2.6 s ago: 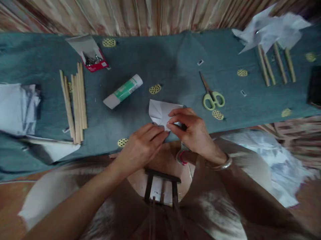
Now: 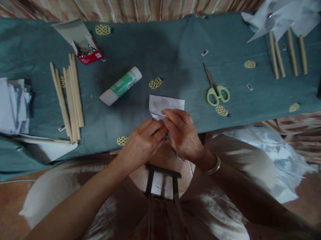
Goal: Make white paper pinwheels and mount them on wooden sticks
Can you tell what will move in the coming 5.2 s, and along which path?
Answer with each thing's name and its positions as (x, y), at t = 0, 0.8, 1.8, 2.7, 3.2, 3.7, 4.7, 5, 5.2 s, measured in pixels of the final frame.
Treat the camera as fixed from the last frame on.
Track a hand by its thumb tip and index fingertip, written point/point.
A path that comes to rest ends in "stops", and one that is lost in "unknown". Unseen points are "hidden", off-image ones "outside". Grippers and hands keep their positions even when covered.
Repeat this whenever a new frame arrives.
white folded paper pinwheel: (165, 112) (167, 115) (162, 110) (166, 117) (167, 119) (166, 112) (166, 112) (170, 116) (170, 117)
left hand: (166, 136)/(168, 134) (160, 134)/(167, 129) (166, 128)/(162, 129) (161, 137)/(158, 137) (164, 142)/(170, 135) (164, 133)/(167, 127) (163, 132)/(167, 128) (161, 135)/(166, 130) (161, 136)/(165, 130)
right hand: (167, 127)/(157, 123) (179, 105)/(173, 95) (186, 110)/(178, 106) (182, 133)/(173, 126) (180, 136)/(170, 128) (184, 125)/(170, 122) (193, 131)/(182, 127) (179, 140)/(175, 129) (181, 140)/(177, 135)

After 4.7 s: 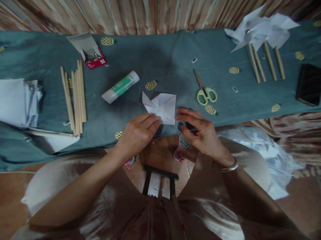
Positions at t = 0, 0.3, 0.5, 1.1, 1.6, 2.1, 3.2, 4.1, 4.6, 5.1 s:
right hand: (183, 127)/(174, 122) (171, 134)/(167, 125) (173, 135)/(169, 130) (167, 126)/(165, 126) (166, 121)/(164, 123) (166, 120)/(164, 122) (166, 119)/(164, 120) (165, 120)/(159, 117) (166, 122)/(158, 118) (170, 120)/(160, 116)

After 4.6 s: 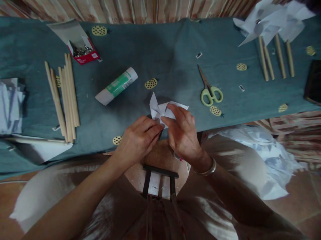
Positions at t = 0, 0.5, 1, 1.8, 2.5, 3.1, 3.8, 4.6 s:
white folded paper pinwheel: (162, 114) (162, 115) (162, 115) (166, 112) (167, 114) (171, 118) stops
left hand: (161, 133)/(164, 130) (160, 133)/(164, 128) (160, 133)/(164, 128) (151, 118)/(156, 116) (168, 133)/(168, 131) (167, 136)/(167, 134) (168, 138)/(172, 134) (167, 136)/(172, 132)
right hand: (169, 126)/(160, 121) (173, 124)/(162, 119) (169, 125)/(159, 119) (182, 112)/(181, 102) (184, 118)/(183, 111) (181, 131)/(179, 131) (175, 125)/(173, 126) (175, 126)/(173, 124)

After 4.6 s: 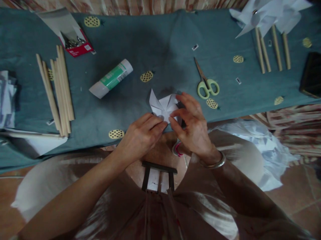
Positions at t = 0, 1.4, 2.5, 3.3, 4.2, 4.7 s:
left hand: (163, 129)/(168, 125) (164, 130)/(168, 128) (162, 129)/(166, 126) (165, 129)/(167, 126) (151, 121)/(154, 115) (142, 101)/(146, 100)
right hand: (171, 118)/(169, 117) (172, 120)/(162, 114) (172, 121)/(159, 112) (176, 121)/(162, 114) (170, 119)/(160, 110) (183, 112)/(177, 93)

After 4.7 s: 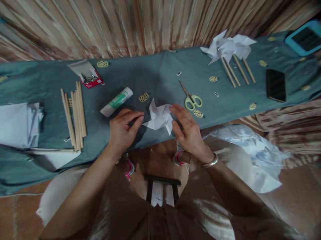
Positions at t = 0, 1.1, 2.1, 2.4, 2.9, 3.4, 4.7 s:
white folded paper pinwheel: (160, 117) (161, 115) (161, 115) (161, 115) (160, 113) (156, 114) (148, 115)
left hand: (142, 117)/(145, 115) (159, 128)/(163, 125) (158, 126)/(163, 125) (159, 127)/(162, 125) (156, 123)/(160, 116) (143, 110)/(150, 115) (149, 120)/(146, 112)
right hand: (175, 122)/(168, 108) (165, 121)/(164, 123) (168, 123)/(159, 117) (166, 125)/(159, 120) (162, 123)/(158, 121) (163, 122)/(157, 120) (165, 124)/(161, 112)

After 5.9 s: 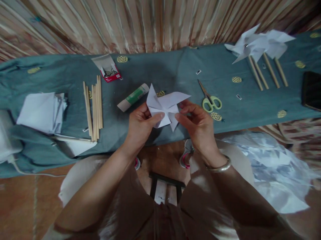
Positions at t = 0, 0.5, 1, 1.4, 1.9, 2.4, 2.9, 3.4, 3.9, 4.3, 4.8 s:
white folded paper pinwheel: (166, 109) (165, 107) (166, 106) (165, 106) (166, 106) (167, 108) (166, 108) (167, 108) (166, 107) (164, 106) (172, 117)
left hand: (168, 114)/(163, 106) (167, 111)/(163, 105) (168, 109)/(165, 103) (167, 110)/(165, 105) (167, 110)/(166, 104) (170, 112)/(167, 107) (170, 112)/(168, 108) (171, 113)/(168, 108) (170, 112)/(167, 108) (165, 111)/(162, 104) (175, 120)/(168, 116)
right hand: (175, 115)/(180, 115) (169, 120)/(172, 120) (170, 120)/(172, 123) (168, 121)/(169, 118) (169, 121)/(168, 123) (171, 118)/(170, 120) (170, 117)/(170, 120) (171, 117)/(171, 120) (171, 118)/(171, 120) (180, 114)/(185, 104) (171, 118)/(174, 120)

